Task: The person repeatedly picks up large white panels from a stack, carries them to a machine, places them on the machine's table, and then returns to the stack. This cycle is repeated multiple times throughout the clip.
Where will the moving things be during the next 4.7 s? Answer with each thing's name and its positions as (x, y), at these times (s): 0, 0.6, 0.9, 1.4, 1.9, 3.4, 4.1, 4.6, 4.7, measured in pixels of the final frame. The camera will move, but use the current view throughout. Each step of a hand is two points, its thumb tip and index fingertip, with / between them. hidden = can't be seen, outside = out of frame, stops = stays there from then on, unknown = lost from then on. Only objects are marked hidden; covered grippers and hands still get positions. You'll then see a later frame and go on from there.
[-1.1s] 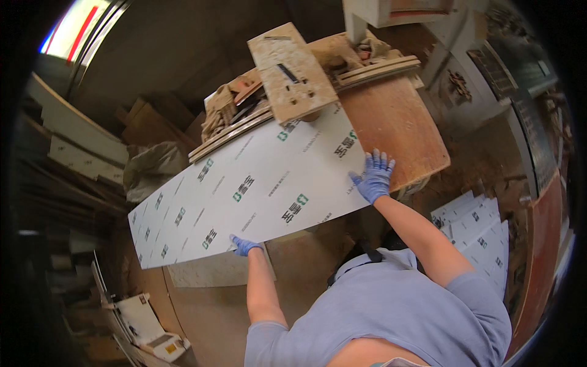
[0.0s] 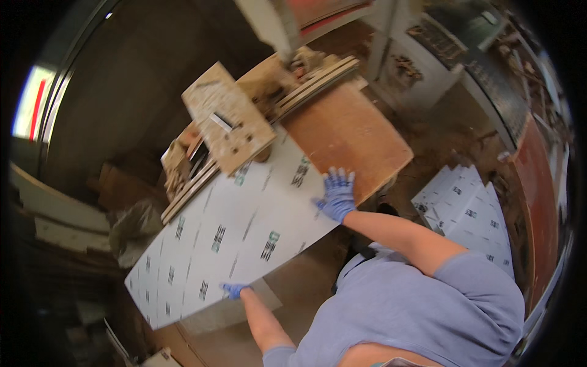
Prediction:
white panel with printed logos and green corner sticker: (223, 234) (231, 234) (230, 232) (231, 233) (224, 234) (273, 220) (317, 197) (330, 199) (335, 204)
left hand: (220, 278)/(228, 285) (224, 249)/(227, 258) (223, 249)/(227, 257) (221, 250)/(226, 256) (221, 272)/(228, 273) (304, 272)/(313, 268) (213, 238)/(205, 240) (229, 174)/(223, 177) (233, 159)/(228, 162)

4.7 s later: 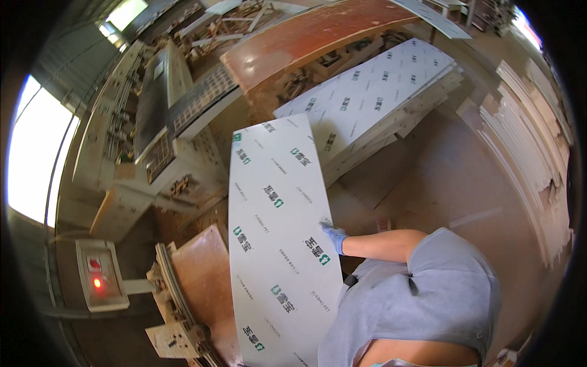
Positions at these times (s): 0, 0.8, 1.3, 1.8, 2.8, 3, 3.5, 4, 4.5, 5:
white panel with printed logos and green corner sticker: (281, 257) (181, 294) (158, 329) (312, 168) stops
white panel with printed logos: (427, 14) (427, 14) (427, 14) (427, 14) outside outside outside outside (416, 17) (404, 5)
left hand: (231, 340)/(236, 347) (124, 288)/(129, 291) (103, 284)/(105, 273) outside (488, 54)/(496, 69) (496, 67)/(496, 77) (419, 124)/(421, 144) (560, 127)/(540, 151) unknown
right hand: (320, 224)/(315, 228) (215, 350)/(211, 343) outside outside (510, 358)/(500, 359) (529, 318)/(520, 321) (544, 91)/(539, 100) (535, 95)/(529, 116) (441, 11)/(434, 17) (426, 14)/(420, 21)

